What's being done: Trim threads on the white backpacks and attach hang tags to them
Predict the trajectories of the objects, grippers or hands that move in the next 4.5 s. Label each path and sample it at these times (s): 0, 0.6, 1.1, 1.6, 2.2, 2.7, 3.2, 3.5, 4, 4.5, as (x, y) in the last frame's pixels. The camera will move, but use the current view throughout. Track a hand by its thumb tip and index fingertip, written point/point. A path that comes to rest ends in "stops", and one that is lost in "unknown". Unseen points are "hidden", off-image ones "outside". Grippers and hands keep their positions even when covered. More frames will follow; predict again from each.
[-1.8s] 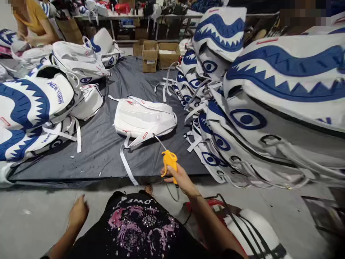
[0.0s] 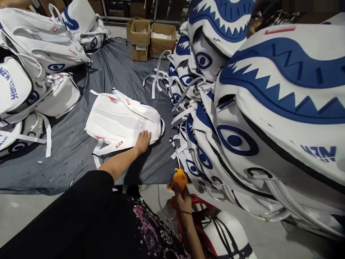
white backpack with blue shark mouth: (124, 123) (118, 134) (108, 135) (109, 134) (108, 134) (107, 132) (105, 133) (108, 132) (110, 133) (113, 132)
yellow air blow gun: (179, 180) (146, 164) (137, 139) (131, 110) (103, 123) (117, 131) (141, 111) (154, 143) (151, 135) (143, 174)
left hand: (147, 143)/(150, 132) (107, 162)/(117, 164) (94, 159)/(95, 150) (87, 156)/(84, 149) (75, 149)/(83, 150) (85, 145)/(95, 146) (127, 162)/(123, 146) (127, 156)/(127, 151) (122, 156)/(122, 146) (80, 151)/(83, 152)
right hand: (176, 181)/(172, 182) (147, 168)/(152, 167) (134, 140)/(135, 144) (127, 114)/(132, 121) (99, 128)/(111, 129) (114, 131)/(124, 134) (137, 112)/(150, 114) (151, 150)/(160, 152) (149, 138)/(156, 139) (141, 181)/(147, 183)

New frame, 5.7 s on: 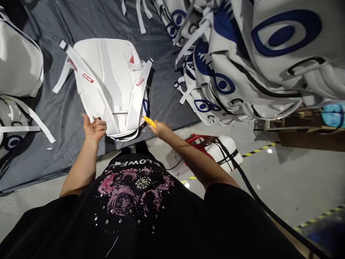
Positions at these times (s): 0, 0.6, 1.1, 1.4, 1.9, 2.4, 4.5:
yellow air blow gun: (150, 122) (150, 126) (160, 140) (144, 145) (146, 146) (125, 119) (128, 134)
left hand: (82, 112)/(94, 119) (80, 108)/(92, 120) (97, 109)/(103, 117) (123, 135)/(123, 117) (130, 134)/(133, 118) (126, 128)/(118, 120) (129, 138)/(124, 135)
right hand: (150, 127)/(153, 125) (149, 129)/(153, 130) (157, 145)/(160, 146) (144, 151)/(148, 151) (143, 149)/(146, 150) (165, 167)/(163, 168) unknown

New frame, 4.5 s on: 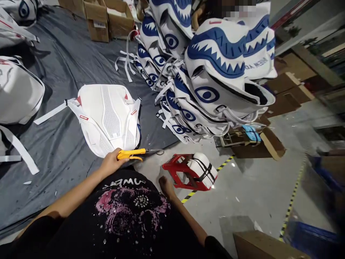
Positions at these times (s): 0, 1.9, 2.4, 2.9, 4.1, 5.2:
white backpack with blue shark mouth: (109, 119) (109, 119) (109, 119) (109, 119) (113, 120) (131, 128)
yellow air blow gun: (128, 154) (132, 167) (137, 166) (144, 169) hidden (159, 145)
left hand: (129, 157)/(124, 156) (127, 170)/(124, 166) (133, 171)/(130, 166) (140, 174)/(136, 169) (126, 162)/(126, 151) (115, 164)/(110, 163)

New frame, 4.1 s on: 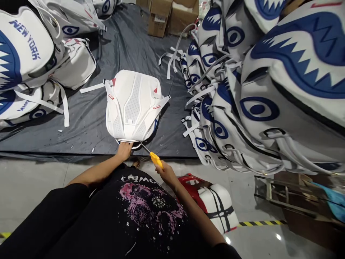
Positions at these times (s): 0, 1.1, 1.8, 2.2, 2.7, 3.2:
white backpack with blue shark mouth: (134, 106) (147, 120) (148, 117) stops
yellow air blow gun: hidden (167, 148) (168, 163) (167, 154) (151, 141) (155, 142)
left hand: (130, 149)/(134, 140) (119, 145)/(116, 143) (141, 150)/(142, 144) (153, 148)/(152, 147) (146, 148)/(149, 143) (144, 146)/(145, 143)

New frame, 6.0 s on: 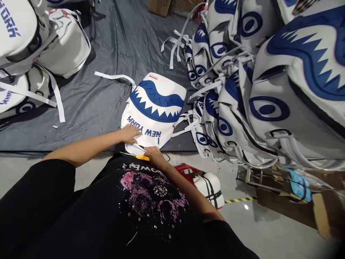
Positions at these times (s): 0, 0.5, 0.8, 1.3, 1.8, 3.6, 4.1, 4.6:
white backpack with blue shark mouth: (154, 114) (154, 113) (153, 113) (154, 115) (149, 118) (156, 113) (145, 108) (151, 104)
yellow air blow gun: (142, 158) (143, 156) (149, 161) (163, 157) (168, 163) hidden (174, 137) (179, 144)
left hand: (137, 143)/(142, 136) (142, 138)/(148, 136) (142, 110)/(147, 109) (145, 109)/(145, 107) (139, 147)/(147, 140) (160, 116)/(150, 121) (142, 116)/(134, 125) (150, 114)/(142, 119)
right hand: (144, 159)/(144, 158) (144, 160)/(143, 158) (148, 162)/(147, 161) (157, 158)/(156, 153) (166, 166)/(167, 155) unknown

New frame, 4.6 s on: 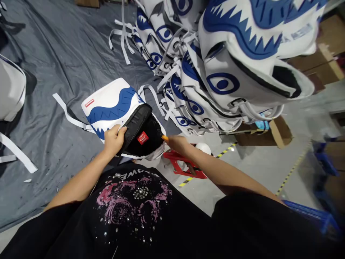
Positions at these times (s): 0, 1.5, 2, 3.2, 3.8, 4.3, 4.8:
white backpack with blue shark mouth: (123, 119) (126, 116) (133, 109) (123, 113) (122, 113) (122, 115) (125, 116)
yellow air blow gun: (165, 139) (140, 133) (140, 129) (141, 119) (150, 122) (156, 120) (169, 121)
left hand: (126, 128)/(121, 137) (130, 126)/(125, 134) (121, 115)/(115, 123) (141, 142)/(140, 143) (141, 150)/(143, 150) (134, 138)/(132, 125) (123, 124)/(122, 125)
right hand: (159, 142)/(165, 145) (140, 133)/(144, 131) (137, 132)/(140, 130) (137, 123)/(143, 123) (141, 127)/(153, 126) (150, 126)/(160, 126) (167, 126)/(173, 127)

